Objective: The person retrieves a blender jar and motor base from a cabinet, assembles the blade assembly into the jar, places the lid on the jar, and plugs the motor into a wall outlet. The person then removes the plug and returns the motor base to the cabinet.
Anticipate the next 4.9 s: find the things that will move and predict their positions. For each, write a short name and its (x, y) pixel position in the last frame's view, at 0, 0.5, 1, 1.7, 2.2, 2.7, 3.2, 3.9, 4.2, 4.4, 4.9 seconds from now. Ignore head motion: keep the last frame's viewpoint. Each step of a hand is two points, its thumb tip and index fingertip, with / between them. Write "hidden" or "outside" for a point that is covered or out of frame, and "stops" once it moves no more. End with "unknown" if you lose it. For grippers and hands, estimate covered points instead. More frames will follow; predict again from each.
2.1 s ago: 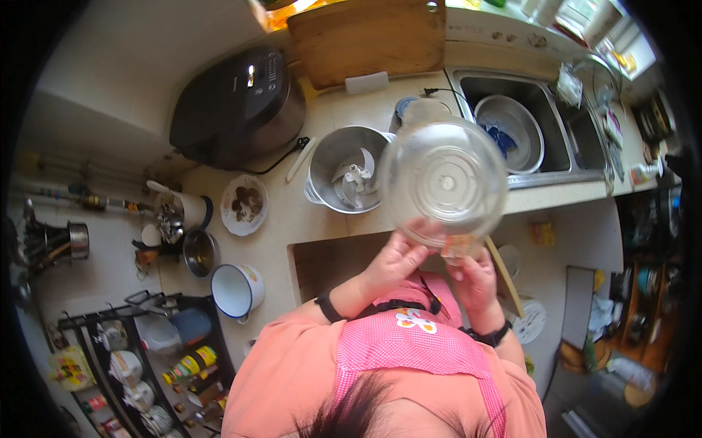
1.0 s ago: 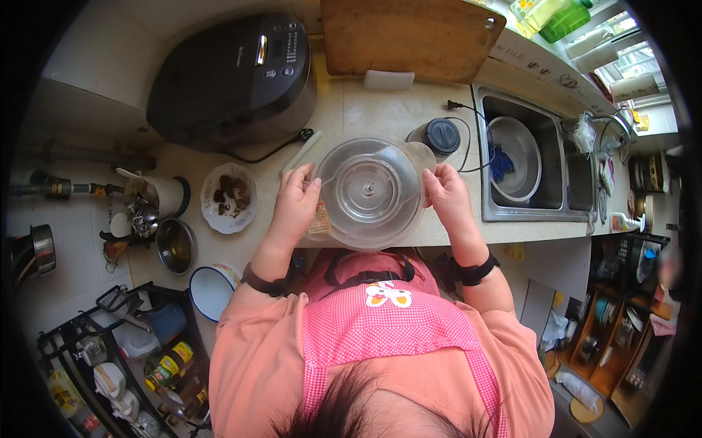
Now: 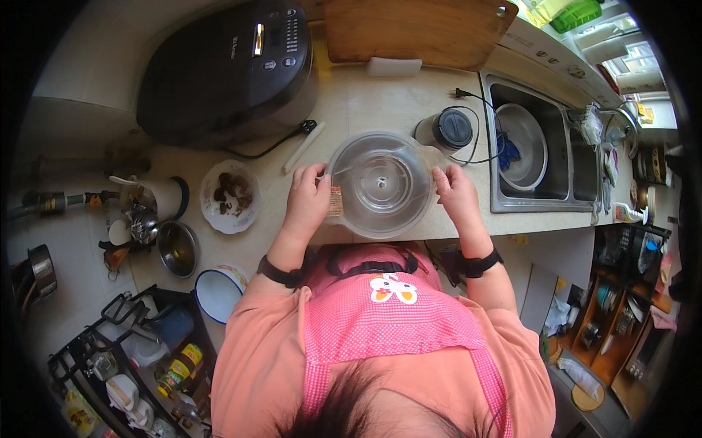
steel chopper bowl with blade: (380, 183) (380, 183) (380, 183) (380, 183) (366, 187) stops
steel and black motor unit: (445, 130) (445, 130) (442, 130) (518, 125) (403, 181) (399, 181) (410, 178) (419, 174) (417, 177) (422, 174) (421, 172)
left hand: (327, 179)/(323, 167) (320, 195)/(328, 198) (323, 195)/(333, 197) (334, 199)/(341, 196) (342, 195)/(349, 193) (347, 194)/(354, 190) stops
right hand: (433, 170)/(440, 180) (453, 164)/(450, 174) (445, 150)/(452, 101) (530, 149)/(549, 97) (429, 212)/(402, 146) (428, 209)/(381, 164) (443, 198)/(383, 173) (415, 210)/(394, 143) (433, 217)/(388, 141) (431, 211)/(395, 144) (422, 207)/(379, 140)

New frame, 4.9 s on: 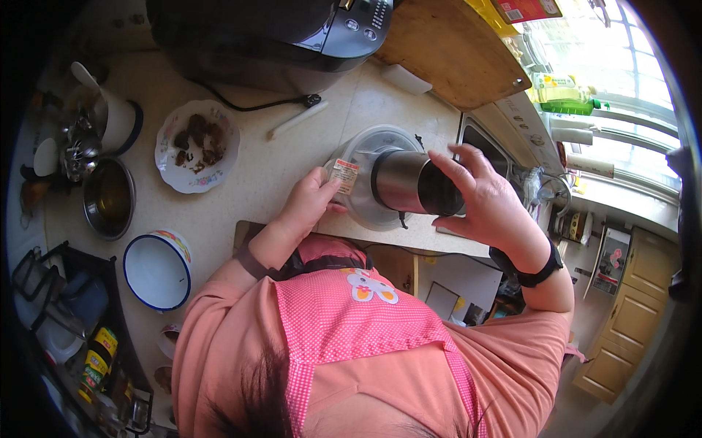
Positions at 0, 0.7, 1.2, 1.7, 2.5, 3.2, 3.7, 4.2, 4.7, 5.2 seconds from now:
clear plastic chopper lid: (367, 176) (384, 177) (380, 175) (379, 143) stops
steel chopper bowl with blade: (362, 178) (376, 177) (375, 173) (373, 143) stops
steel and black motor unit: (417, 183) (376, 172) (342, 169) (366, 115) (428, 126) (428, 126) (428, 130) (413, 138) (399, 144) (396, 143)
motor's two-pin plug and cord: (419, 139) (419, 139) (446, 160) (577, 213) (442, 134) hidden hidden hidden hidden hidden
left hand: (338, 178)/(341, 177) (322, 178)/(327, 173) (300, 184)/(306, 173) (308, 155)/(313, 146) (519, 276)/(523, 217) unknown
right hand: (439, 217)/(436, 151) (455, 195)/(454, 195) (449, 174)/(446, 178) (556, 238)/(549, 233) (411, 297)/(405, 272) (453, 153)/(457, 139) (437, 153)/(454, 90) (399, 168)/(464, 118) (384, 179)/(453, 125) (379, 176)/(452, 124)

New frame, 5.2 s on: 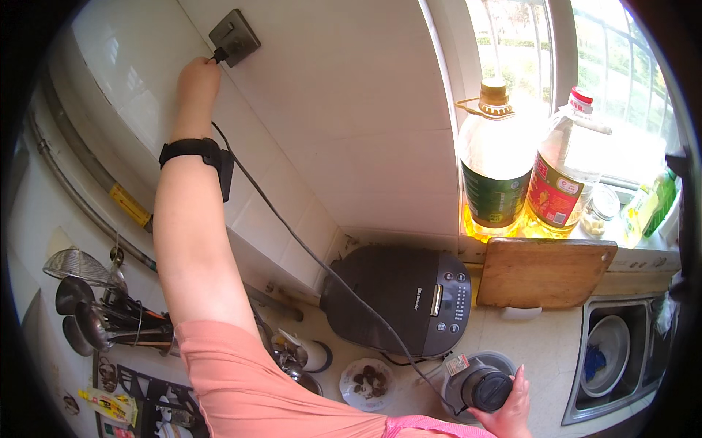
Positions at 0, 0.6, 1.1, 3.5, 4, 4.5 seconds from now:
right hand: (471, 412)/(524, 365) (467, 414)/(522, 364) (466, 417)/(519, 367) (462, 425)/(521, 371) (463, 426)/(523, 371) (468, 416)/(522, 367)

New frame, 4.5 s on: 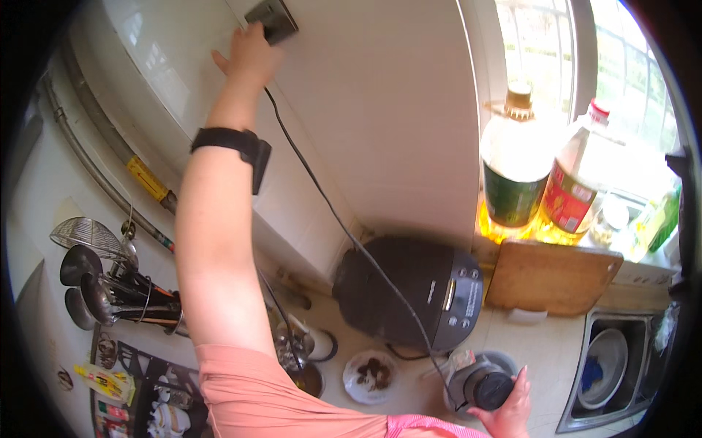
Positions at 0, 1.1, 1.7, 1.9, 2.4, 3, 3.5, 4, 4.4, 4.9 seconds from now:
rice cooker's black plug and cord: hidden (449, 353) (449, 353) (449, 353) (449, 353) (448, 353) (406, 361) (292, 319) (187, 235) (255, 89)
left hand: (266, 51)/(254, 24) (322, 386)/(298, 356) (400, 358)/(394, 345) (394, 348)/(387, 336) (376, 349)/(371, 338) (426, 358)/(428, 349) (404, 359)/(405, 355) (316, 310)/(319, 302) (210, 224)/(226, 207) (264, 95)/(278, 104)
right hand: (470, 413)/(527, 367) (484, 405)/(540, 358) (496, 399)/(549, 356) (495, 397)/(547, 357) (508, 410)/(546, 372) (514, 412)/(550, 376) (515, 410)/(549, 375) (508, 408)/(543, 372) (507, 406)/(541, 370) (502, 403)/(540, 366)

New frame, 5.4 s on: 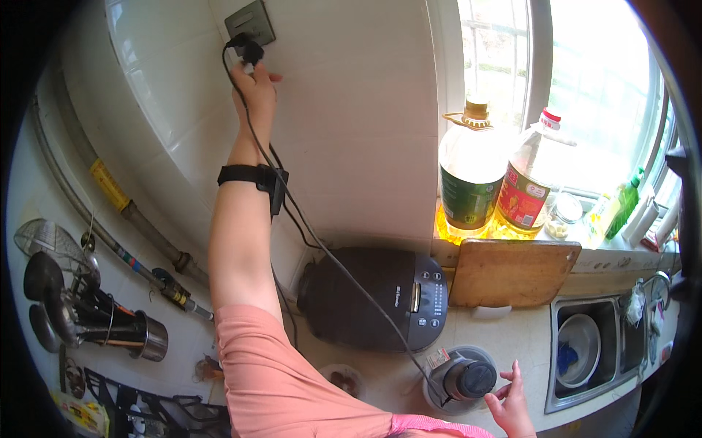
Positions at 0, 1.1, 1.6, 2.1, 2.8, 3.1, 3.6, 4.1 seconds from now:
rice cooker's black plug and cord: (252, 53) (251, 35) (252, 33) (249, 30) (249, 31) stops
left hand: (258, 63)/(257, 61) (260, 52)/(234, 37) (256, 54)/(240, 33) (250, 54)/(244, 40) (251, 57)/(244, 33) unknown
right hand: (484, 400)/(517, 363) (485, 404)/(517, 364) (485, 403)/(519, 365) (483, 408)/(516, 370) (483, 412)/(525, 377) (488, 410)/(531, 378) (490, 416)/(532, 383) (501, 406)/(537, 375)

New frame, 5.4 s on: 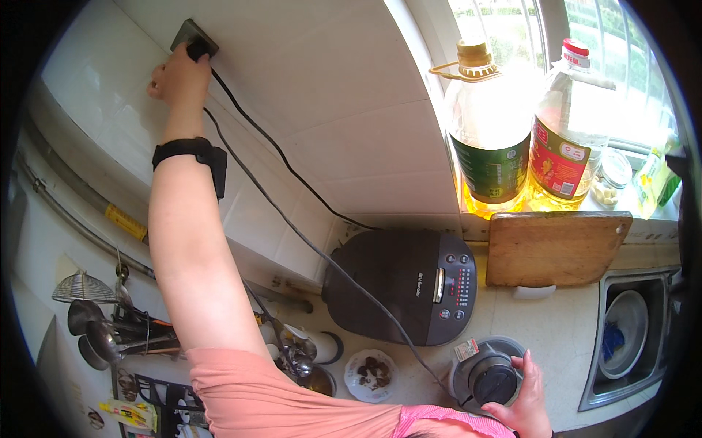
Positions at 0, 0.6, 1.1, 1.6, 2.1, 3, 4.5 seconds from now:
rice cooker's black plug and cord: (197, 49) (193, 49) (279, 116) (420, 375) stops
left hand: (202, 58)/(186, 46) (192, 51)/(177, 46) (269, 132)/(280, 104) (409, 351)/(428, 329) (458, 412)/(456, 398) (500, 397)/(484, 362) (499, 401)/(482, 361)
right hand: (484, 406)/(531, 352) (483, 410)/(532, 354) (481, 409)/(529, 351) (506, 392)/(528, 350) (507, 378)/(508, 343) (499, 389)/(501, 348) (503, 386)/(507, 338)

